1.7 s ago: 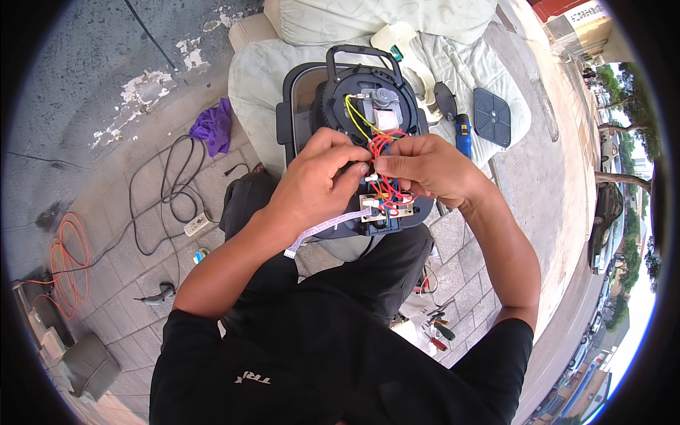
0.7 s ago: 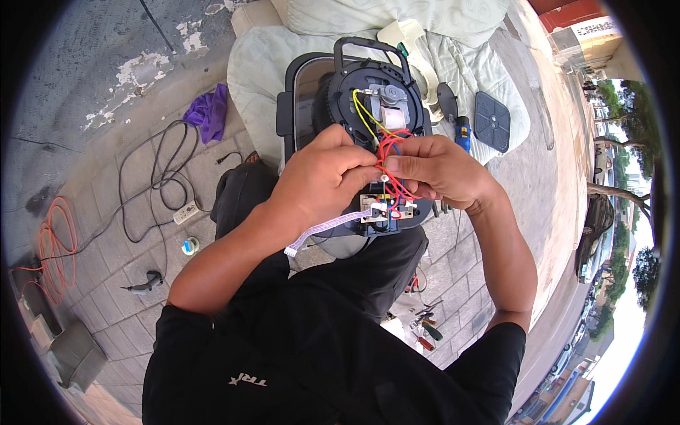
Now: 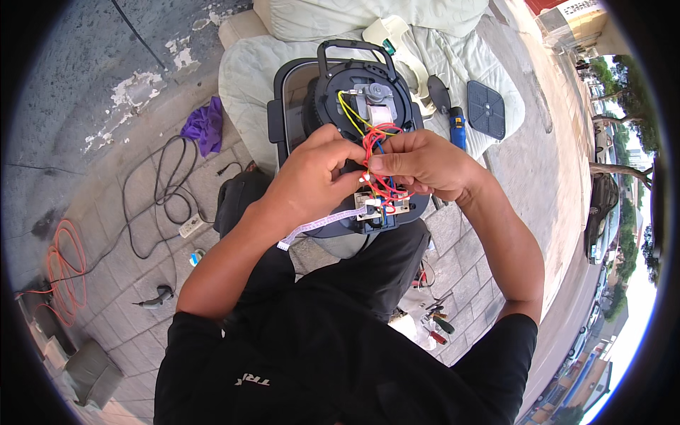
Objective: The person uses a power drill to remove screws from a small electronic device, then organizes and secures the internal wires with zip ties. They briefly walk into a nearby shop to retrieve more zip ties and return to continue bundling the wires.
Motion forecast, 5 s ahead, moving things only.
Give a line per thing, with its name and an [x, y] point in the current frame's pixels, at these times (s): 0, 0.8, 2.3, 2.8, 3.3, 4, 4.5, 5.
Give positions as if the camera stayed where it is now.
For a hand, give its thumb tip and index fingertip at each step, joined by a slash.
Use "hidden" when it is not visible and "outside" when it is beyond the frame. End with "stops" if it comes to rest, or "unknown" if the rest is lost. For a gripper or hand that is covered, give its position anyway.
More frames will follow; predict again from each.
bundle of red and blue wires: [374, 161] [366, 156] [364, 162] [349, 156] [344, 160] [349, 160] [354, 161] [358, 160]
left hand: [359, 175]/[362, 159] [365, 151]/[355, 160] [368, 158]/[353, 168] [359, 153]/[345, 165] [351, 154]/[339, 167] [353, 156]/[345, 171] [358, 157]/[352, 170] [361, 158]/[353, 171]
right hand: [373, 162]/[382, 175] [383, 164]/[382, 172] [447, 158]/[439, 151] [422, 186]/[417, 180] stops

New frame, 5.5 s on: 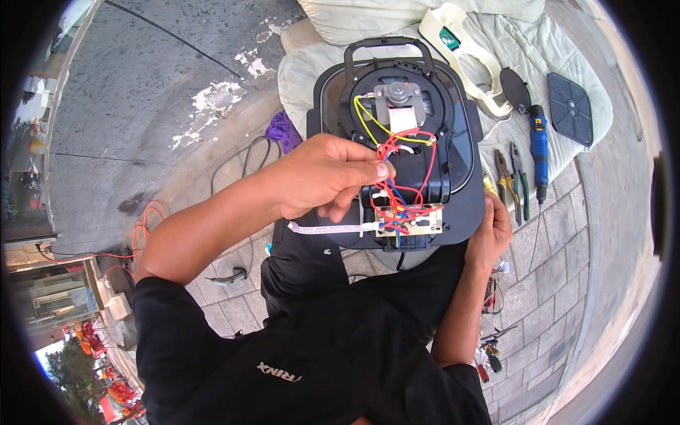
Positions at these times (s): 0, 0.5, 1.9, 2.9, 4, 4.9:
bundle of red and blue wires: [386, 170] [376, 169] [392, 158] [384, 160] [402, 159] [413, 159]
white ribbon cable: [329, 228] [329, 228] [320, 221] [407, 156] [410, 151] [412, 148]
left hand: [385, 169]/[387, 179] [381, 166]/[382, 177] [385, 162]/[389, 172] [382, 164]/[382, 172] [391, 164]/[394, 170] [402, 167]/[402, 175]
right hand: [489, 198]/[484, 192] [486, 197]/[481, 191] [346, 230]/[337, 214] [419, 145]/[417, 150] [416, 131]/[417, 137] [411, 130]/[420, 135]

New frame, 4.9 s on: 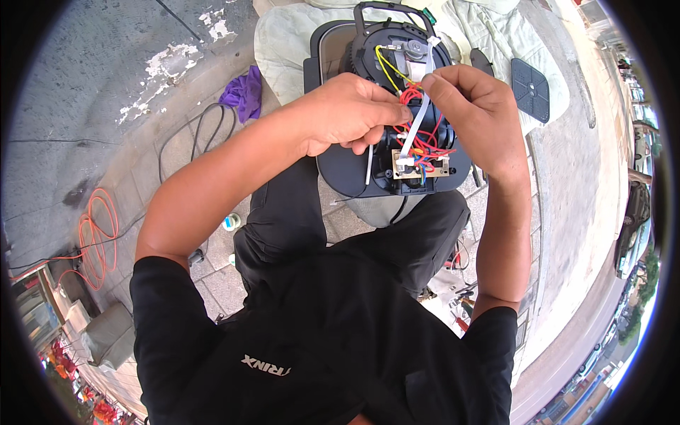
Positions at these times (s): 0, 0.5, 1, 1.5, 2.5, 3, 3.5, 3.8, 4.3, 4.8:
bundle of red and blue wires: [409, 113] [402, 113] [395, 112] [407, 114] [413, 118] [395, 100] [408, 112] [416, 110] stops
white ribbon cable: [426, 98] [427, 110] [406, 99] [431, 103] [418, 116] [388, 102] [401, 117] [416, 104] stops
left hand: [415, 115]/[406, 124] [405, 115]/[399, 126] [388, 111]/[387, 120] [370, 100]/[372, 109] [339, 61]/[346, 66] [325, 35]/[334, 48] [343, 29]/[343, 45] [309, 9]/[312, 17] [248, 108]/[254, 112] [264, 113]/[274, 130]
right hand: [432, 80]/[432, 88] [433, 97]/[430, 101] [459, 182]/[453, 183] [426, 215]/[433, 216] [438, 241]/[446, 243] [440, 249]/[445, 251] [438, 247]/[444, 249] [438, 251]/[440, 254] [437, 235]/[456, 226] [411, 236]/[430, 219]

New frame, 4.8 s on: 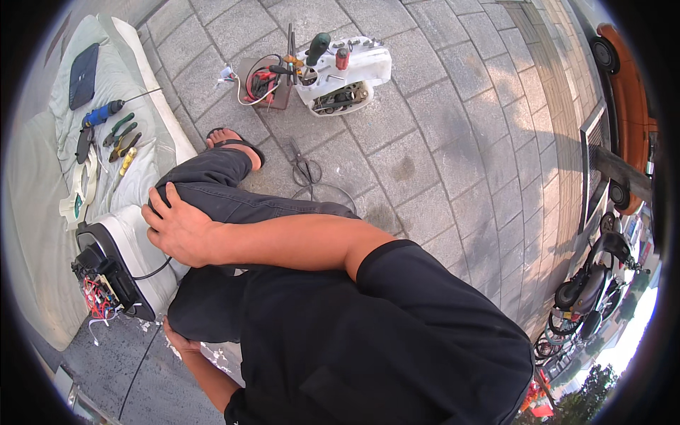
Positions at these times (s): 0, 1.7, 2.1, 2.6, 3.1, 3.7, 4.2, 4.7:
black-framed eyeglasses: hidden [148, 385] [108, 181] [115, 171] [121, 163] stops
left hand: [165, 316]/[176, 304] [188, 309]/[183, 310] [188, 306]/[184, 309] [187, 310]/[182, 315] [192, 320]/[186, 320] [199, 308]/[182, 312] [200, 291]/[186, 297] [232, 312]/[227, 302]
right hand: [171, 246]/[156, 226] [122, 378]/[105, 355] [90, 167]/[93, 156] [133, 157]/[132, 158] [128, 167]/[129, 156] [178, 194]/[168, 185] [178, 188]/[172, 189] [208, 209]/[213, 198]

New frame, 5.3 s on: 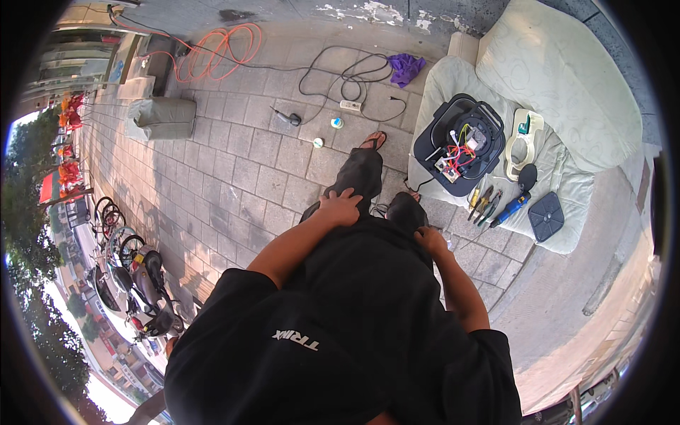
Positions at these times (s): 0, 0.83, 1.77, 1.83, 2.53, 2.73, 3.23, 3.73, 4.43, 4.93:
left hand: [357, 211]/[358, 195] [300, 219]/[306, 219] [218, 214]/[224, 215] [209, 206]/[215, 208] [172, 183]/[177, 183] [170, 182]/[175, 184] [150, 179]/[155, 181] [145, 195]/[149, 196] [120, 172]/[122, 173] [116, 142]/[119, 143]
right hand: [415, 232]/[418, 231] [386, 201]/[393, 203] [276, 150]/[285, 149] [269, 145]/[278, 144] [184, 116]/[190, 115] [179, 118]/[184, 118] [168, 109]/[173, 107] [154, 140]/[159, 138] [122, 118]/[125, 120] [130, 118]/[129, 116]

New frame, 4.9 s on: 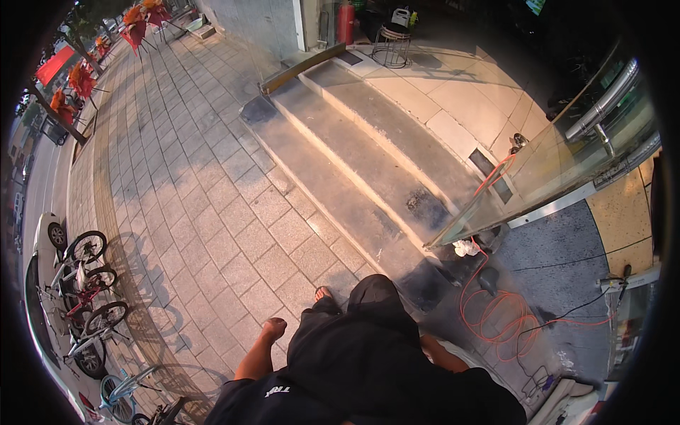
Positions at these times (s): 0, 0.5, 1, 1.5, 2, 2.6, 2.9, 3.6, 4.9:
left hand: [284, 323]/[285, 324] [292, 230]/[290, 234] [303, 134]/[304, 143] [328, 62]/[323, 65] [398, 34]/[394, 38] outside outside outside outside
right hand: [411, 351]/[417, 351] [397, 257]/[397, 260] [415, 152]/[418, 156] [422, 164]/[421, 172] [470, 92]/[472, 97] [490, 62]/[491, 63] [485, 48]/[485, 48] [470, 9]/[471, 10] outside

